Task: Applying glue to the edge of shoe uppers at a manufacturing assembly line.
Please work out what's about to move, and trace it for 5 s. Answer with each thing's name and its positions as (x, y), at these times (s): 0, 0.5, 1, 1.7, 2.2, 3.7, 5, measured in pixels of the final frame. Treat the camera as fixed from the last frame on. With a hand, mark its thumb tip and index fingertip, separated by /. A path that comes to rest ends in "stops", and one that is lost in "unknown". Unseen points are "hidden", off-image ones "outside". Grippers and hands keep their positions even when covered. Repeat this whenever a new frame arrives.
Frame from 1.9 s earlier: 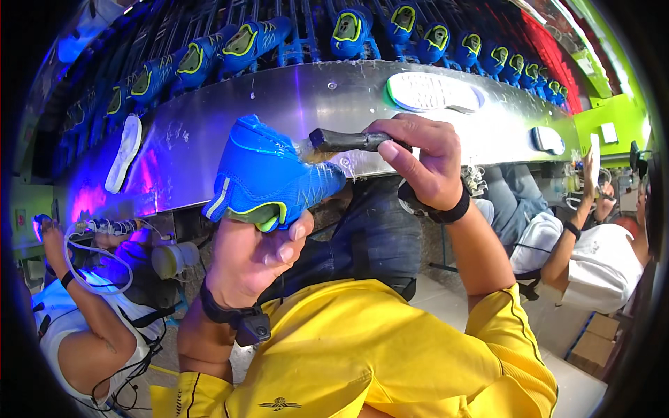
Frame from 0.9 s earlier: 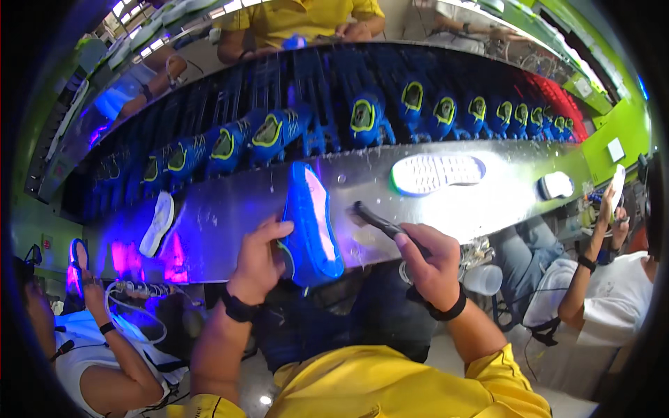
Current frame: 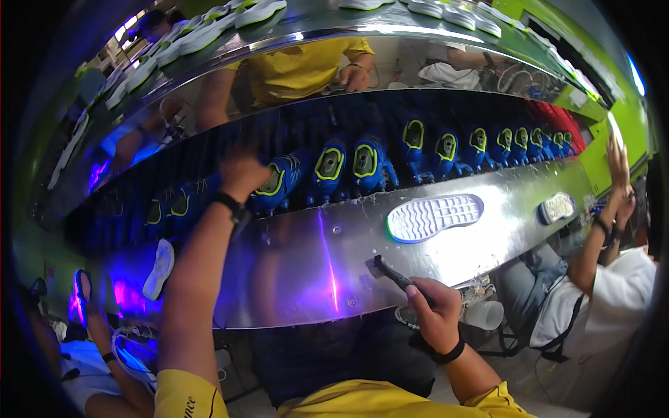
black-handled glue brush: (396, 276) (379, 290) (317, 302) (286, 322) (282, 342) (269, 301) (265, 316)
blue shoe upper: (228, 184) (213, 195) (233, 311) (249, 357) (247, 357) (235, 297) (229, 326)
left hand: (261, 167)/(255, 146) (201, 188)/(207, 182) (257, 325)/(222, 292) (265, 358)/(235, 348) (259, 358)/(233, 346) (238, 314)/(219, 280) (230, 340)/(215, 287)
right hand: (408, 291)/(408, 283) (391, 304)/(393, 294) (337, 318)/(339, 311) (301, 333)/(304, 331) (301, 354)/(303, 352) (288, 316)/(283, 300) (281, 328)/(283, 317)

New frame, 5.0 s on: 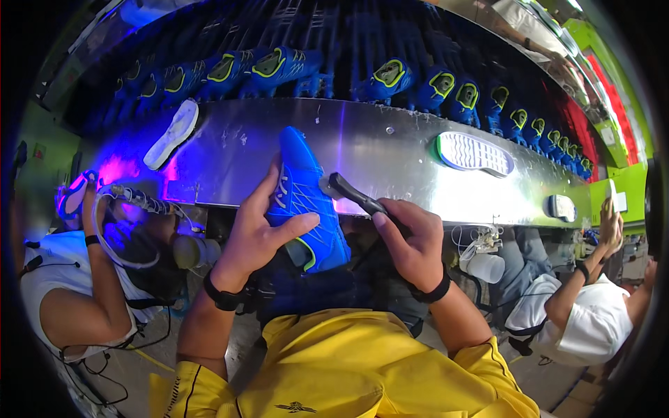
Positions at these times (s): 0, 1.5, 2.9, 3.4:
black-handled glue brush: (359, 198) (387, 183) (403, 195) (397, 186)
blue shoe upper: (306, 204) (313, 194) (331, 210) (346, 204)
left hand: (317, 219)/(293, 156) (293, 160)/(310, 174) (329, 212)/(354, 233) (315, 179)/(344, 186)
right hand: (377, 213)/(378, 202) (426, 200)/(426, 178) (424, 203)/(422, 188) (415, 201)/(416, 191)

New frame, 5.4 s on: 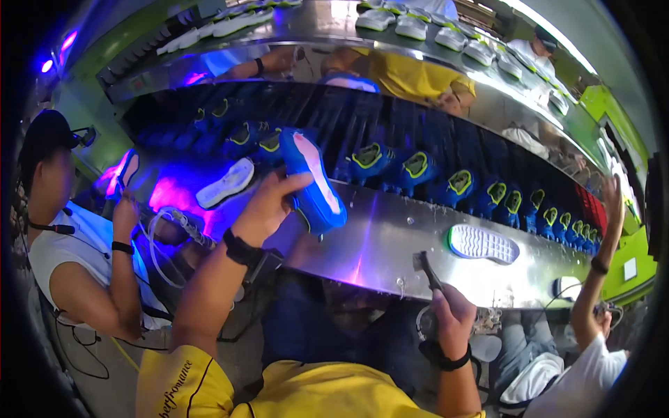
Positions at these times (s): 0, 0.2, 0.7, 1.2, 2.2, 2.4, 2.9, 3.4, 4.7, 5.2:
black-handled glue brush: (431, 276) (412, 272) (368, 264) (350, 277) (354, 304) (367, 304) (398, 273) (368, 243) (362, 255) (353, 281)
blue shoe upper: (311, 183) (327, 214) (315, 282) (310, 286) (319, 280) (332, 275) (355, 253) (333, 220) (316, 266) (306, 249)
left hand: (310, 180)/(312, 162) (339, 244)/(324, 194) (324, 292)/(318, 265) (320, 293)/(312, 271) (325, 288)/(322, 256) (331, 282)/(333, 247) (340, 266)/(353, 226) (329, 247)/(328, 206) (312, 280)/(316, 230) (303, 257)/(308, 219)
right hand: (439, 294)/(436, 292) (419, 290)/(421, 285) (379, 280)/(378, 279) (360, 294)/(360, 291) (366, 320)/(365, 312) (379, 323)/(379, 310) (414, 292)/(418, 277) (377, 260)/(378, 250) (376, 274)/(378, 265) (371, 297)/(372, 286)

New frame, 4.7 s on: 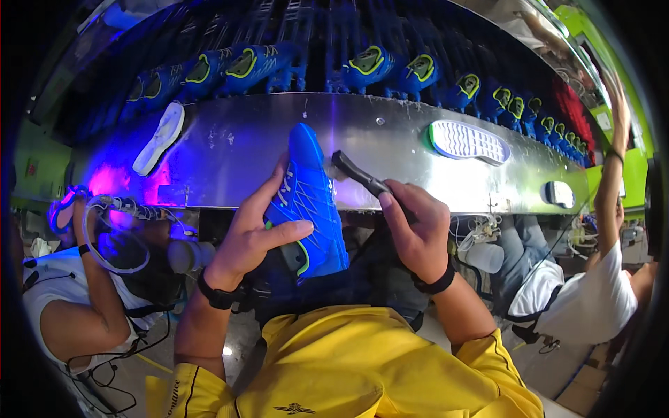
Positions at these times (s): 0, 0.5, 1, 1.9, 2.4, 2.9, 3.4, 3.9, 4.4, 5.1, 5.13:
black-handled glue brush: (361, 177) (356, 210) (371, 200) (369, 154) (379, 169) (385, 175) (425, 155) (424, 165) (412, 159) (343, 173) (336, 176)
blue shoe upper: (308, 204) (289, 186) (291, 178) (302, 180) (310, 188) (329, 203) (335, 70) (345, 40) (318, 56) stops
blue shoe upper: (204, 70) (204, 70) (204, 70) (204, 70) (204, 70) (204, 70) (204, 70) (204, 70) (217, 54) (229, 168) (229, 182)
left hand: (307, 223)/(295, 157) (288, 196)/(281, 145) (277, 159)/(285, 146) (278, 175)/(310, 191) (297, 189)/(326, 209) (293, 186)/(335, 197) (328, 107)/(319, 85) (342, 65)/(345, 45) (239, 66)/(228, 55) (255, 188)/(226, 146) (254, 195)/(226, 154)
right hand: (384, 198)/(383, 185) (384, 227)/(381, 212) (403, 218)/(401, 201) (408, 173)/(409, 147) (405, 182)/(402, 163) (408, 186)/(405, 176) (433, 174)/(432, 169) (435, 181)/(432, 180) (424, 177)/(420, 177) (359, 194)/(360, 189) (353, 196)/(354, 192)

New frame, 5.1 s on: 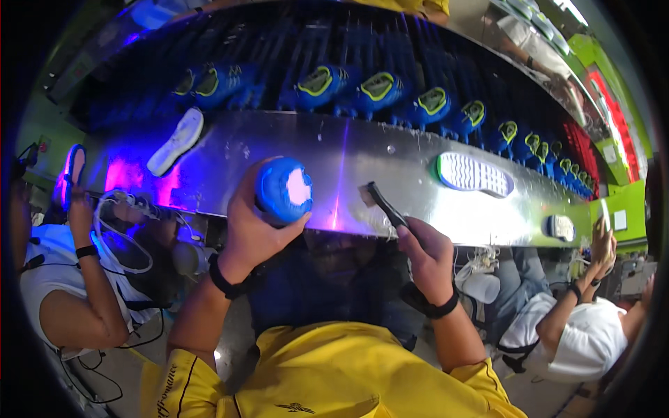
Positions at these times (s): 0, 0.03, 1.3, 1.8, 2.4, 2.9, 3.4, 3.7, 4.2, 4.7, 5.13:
black-handled glue brush: (386, 207) (379, 209) (321, 234) (337, 261) (384, 231) (352, 183) (328, 192) (336, 196) (340, 208) (354, 203) (343, 222)
blue shoe upper: (283, 191) (280, 205) (278, 242) (288, 238) (328, 209) (298, 162) (279, 140) (266, 142) (288, 206) (298, 218) (283, 205)
left hand: (303, 213)/(280, 166) (301, 220)/(279, 175) (290, 248)/(277, 224) (304, 242)/(292, 207) (316, 226)/(319, 173) (295, 193)/(295, 146) (285, 186)/(281, 130) (281, 186)/(265, 125) (293, 218)/(290, 170) (303, 248)/(298, 177) (287, 224)/(292, 171)
right hand: (400, 230)/(399, 224) (395, 231)/(392, 226) (343, 251)/(340, 250) (356, 279)/(353, 268) (405, 256)/(406, 237) (370, 206)/(369, 188) (343, 207)/(343, 196) (351, 215)/(347, 210) (354, 232)/(350, 225) (377, 224)/(376, 212) (366, 242)/(365, 228)

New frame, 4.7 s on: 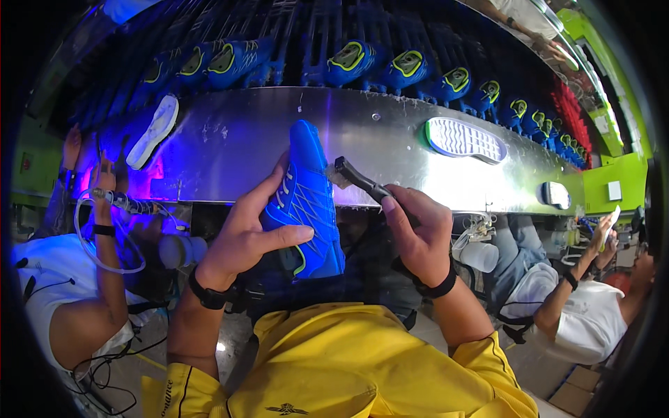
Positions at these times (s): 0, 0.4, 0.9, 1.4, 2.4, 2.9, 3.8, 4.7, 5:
black-handled glue brush: (362, 181) (351, 202) (352, 214) (359, 184) (371, 171) (388, 178) (410, 159) (396, 163) (367, 166)
blue shoe upper: (307, 204) (290, 191) (271, 179) (282, 187) (307, 194) (311, 201) (319, 46) (307, 52) (307, 52)
blue shoe upper: (194, 62) (194, 62) (194, 62) (194, 62) (194, 62) (194, 62) (194, 62) (174, 40) (163, 99)
left hand: (312, 234)/(298, 157) (293, 209)/(292, 151) (273, 178)/(278, 142) (259, 155)/(277, 167) (289, 193)/(319, 217) (282, 185)/(327, 200) (317, 61)/(321, 40) (210, 58)/(209, 56) (231, 121)/(217, 98)
right hand: (387, 201)/(384, 189) (377, 222)/(375, 206) (384, 230)/(379, 215) (399, 201)/(395, 181) (398, 185)/(395, 163) (405, 192)/(402, 178) (417, 177)/(417, 173) (405, 180)/(403, 179) (377, 187)/(381, 181)

